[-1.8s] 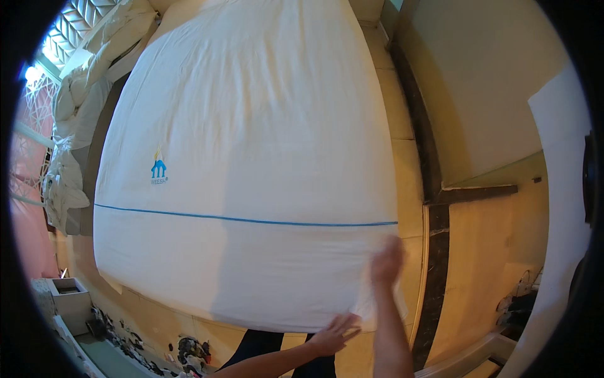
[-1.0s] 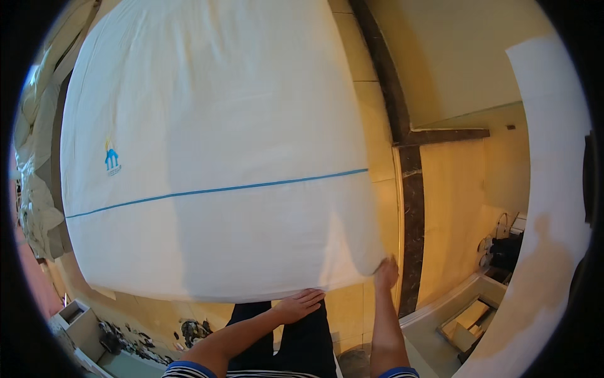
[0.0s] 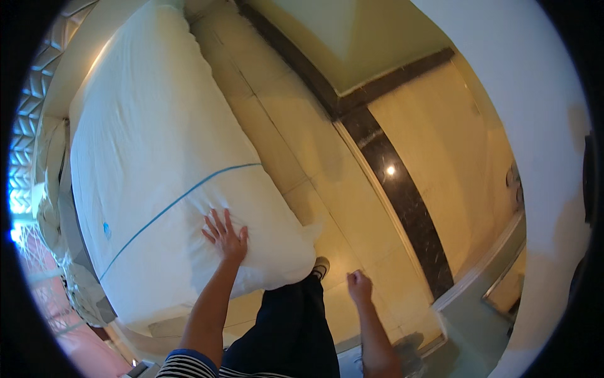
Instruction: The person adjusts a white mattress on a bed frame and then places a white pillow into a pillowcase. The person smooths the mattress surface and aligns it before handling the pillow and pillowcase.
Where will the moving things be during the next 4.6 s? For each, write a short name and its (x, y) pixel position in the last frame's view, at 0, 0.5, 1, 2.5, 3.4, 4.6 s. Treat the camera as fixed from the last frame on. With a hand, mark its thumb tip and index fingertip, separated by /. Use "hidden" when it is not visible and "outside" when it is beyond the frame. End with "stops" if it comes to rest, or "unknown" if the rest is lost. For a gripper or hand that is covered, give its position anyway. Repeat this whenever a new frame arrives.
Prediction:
left hand: (244, 228)/(225, 209) (265, 239)/(246, 221) (276, 238)/(261, 224) (189, 84)/(180, 84) (166, 51)/(156, 54) (217, 72)/(209, 76)
right hand: (347, 273)/(352, 279) (230, 220)/(224, 203) (259, 126)/(267, 121) (192, 56)/(187, 49) (165, 34)/(160, 30) (206, 46)/(196, 53)

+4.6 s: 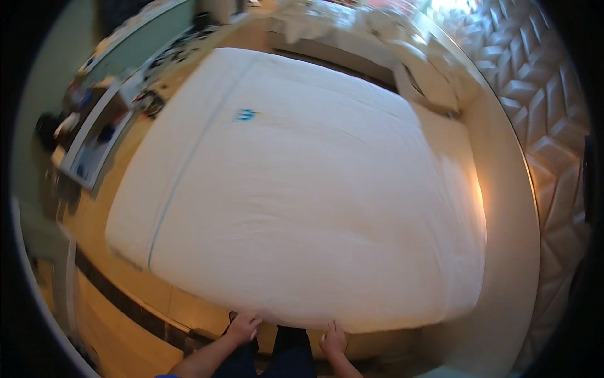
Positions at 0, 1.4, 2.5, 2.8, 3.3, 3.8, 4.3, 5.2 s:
left hand: (256, 328)/(260, 321) (143, 336)/(149, 339) (78, 193)/(78, 197) (88, 173)/(88, 176) (125, 114)/(124, 115) (168, 72)/(169, 74) (199, 43)/(198, 44) (275, 32)/(275, 32)
right hand: (322, 335)/(330, 322) (177, 245)/(179, 230) (126, 186)/(129, 190) (135, 188)/(138, 193) (155, 144)/(156, 146) (195, 112)/(196, 118) (222, 72)/(221, 75) (303, 64)/(302, 68)

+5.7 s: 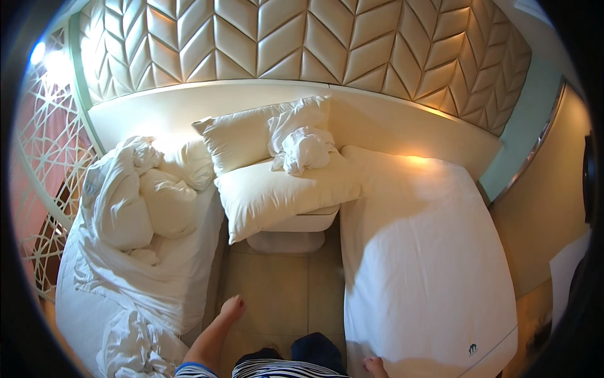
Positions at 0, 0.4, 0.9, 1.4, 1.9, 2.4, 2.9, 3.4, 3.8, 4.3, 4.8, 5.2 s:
white pillow: (247, 137) (247, 137) (247, 137) (247, 137) (256, 125) (262, 117) (292, 66) (402, 132) (458, 259) (442, 289) (488, 268) (488, 268)
white pillowcase: (297, 135) (297, 135) (297, 135) (297, 135) (288, 137) (297, 128) (370, 170) (416, 266) (423, 366) (424, 373) (445, 344) (439, 338)
crumpled white pillowcase: (307, 151) (307, 151) (307, 151) (307, 151) (306, 156) (304, 155) (347, 198) (380, 281) (395, 358) (438, 361) (434, 364) (434, 364)
left hand: (245, 306)/(240, 305) (291, 231)/(289, 230) (224, 119)/(228, 123) (207, 116)/(210, 113) (252, 132)/(246, 110) (250, 112)/(244, 113) (272, 69)/(265, 67) (376, 110)/(372, 108) (430, 175)/(428, 178) (424, 258)/(428, 252) (416, 282)/(421, 281) (440, 332)/(451, 324)
right hand: (361, 361)/(361, 361) (375, 322)/(372, 322) (393, 230)/(390, 230) (379, 144)/(380, 134) (276, 158)/(288, 142) (315, 142)/(322, 136) (395, 195)/(404, 191) (415, 294)/(423, 298) outside outside outside outside/(447, 377)

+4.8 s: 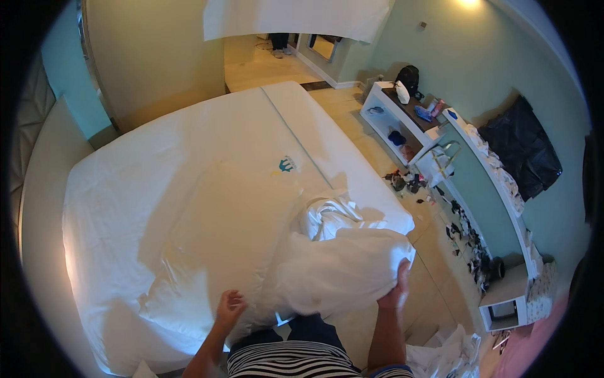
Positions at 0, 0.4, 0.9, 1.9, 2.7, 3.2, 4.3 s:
white pillow: (231, 241) (231, 241) (231, 241) (231, 241) (231, 241) (220, 259) (269, 263)
white pillowcase: (340, 272) (322, 261) (284, 252) (274, 243) (289, 236) (351, 214) (340, 213)
left hand: (243, 303)/(236, 292) (308, 260)/(295, 245) (250, 284)/(228, 283) (120, 306)/(124, 291) (293, 246)/(283, 234) (206, 321)/(192, 339) (335, 313)/(344, 308)
right hand: (406, 263)/(389, 248) (381, 225)/(366, 228) (350, 196)/(345, 206) (411, 124)/(408, 118) (324, 202)/(315, 202) (408, 171)/(401, 164) (351, 168)/(341, 169)

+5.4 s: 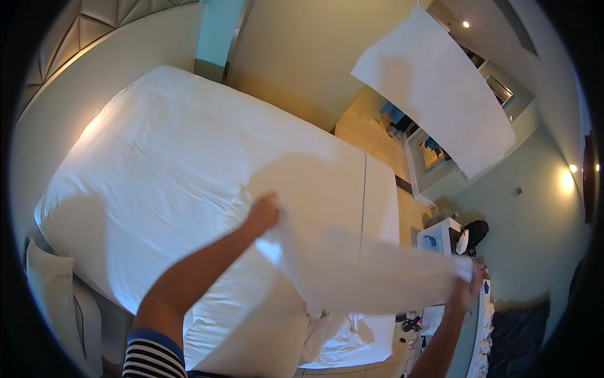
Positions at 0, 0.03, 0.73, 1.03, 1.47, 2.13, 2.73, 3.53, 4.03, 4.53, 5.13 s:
white pillow: (250, 307) (250, 307) (250, 307) (250, 307) (250, 307) (250, 307) (272, 256) (274, 245) (273, 246) (271, 251) (271, 251)
white pillowcase: (354, 269) (355, 261) (284, 188) (266, 202) (293, 148) (282, 183) (290, 189) (292, 189) (290, 188) (282, 195) (276, 208)
left hand: (281, 218)/(284, 214) (277, 192)/(280, 189) (219, 158)/(224, 150) (206, 220)/(206, 215) (236, 109)/(240, 93) (226, 196)/(225, 190) (237, 201)/(235, 202) (234, 196)/(234, 201) (233, 187)/(236, 193) (223, 200)/(224, 202) (214, 231)/(215, 228)
right hand: (459, 277)/(458, 267) (458, 266)/(456, 257) (362, 209)/(357, 212) (319, 233)/(312, 235) (365, 176)/(364, 169) (331, 230)/(329, 229) (338, 237)/(338, 236) (338, 229)/(336, 237) (330, 245)/(331, 251) (328, 243)/(325, 248) (316, 268)/(319, 268)

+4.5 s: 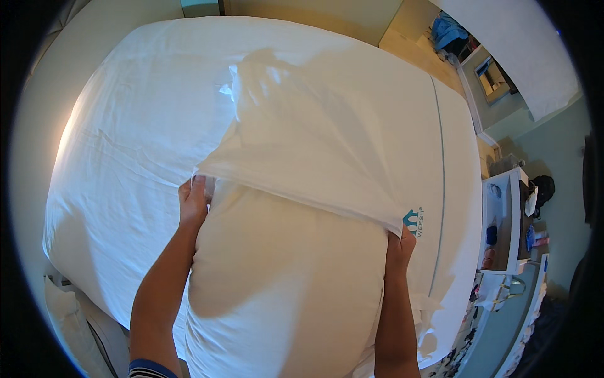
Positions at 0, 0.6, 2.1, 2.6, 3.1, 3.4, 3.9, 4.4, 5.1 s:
white pillow: (288, 274) (288, 274) (264, 302) (294, 353) (267, 366) (267, 359) (254, 334) (252, 322) (265, 342)
white pillowcase: (307, 146) (298, 172) (276, 193) (313, 226) (276, 254) (278, 267) (273, 252) (265, 240) (286, 233)
left hand: (205, 175)/(212, 175) (201, 228)/(198, 227) (192, 240)/(193, 230) (214, 298)/(208, 279) (218, 289)/(213, 289) (228, 359)/(226, 355) (189, 237)/(187, 234) (180, 292)/(179, 277) (194, 285)/(213, 275)
right hand: (393, 223)/(387, 231) (373, 263)/(378, 264) (326, 290)/(325, 286) (337, 329)/(334, 320) (254, 372)/(264, 373) (296, 338)/(306, 333) (292, 344)/(302, 333) (299, 327)/(301, 320) (319, 367)/(316, 353)

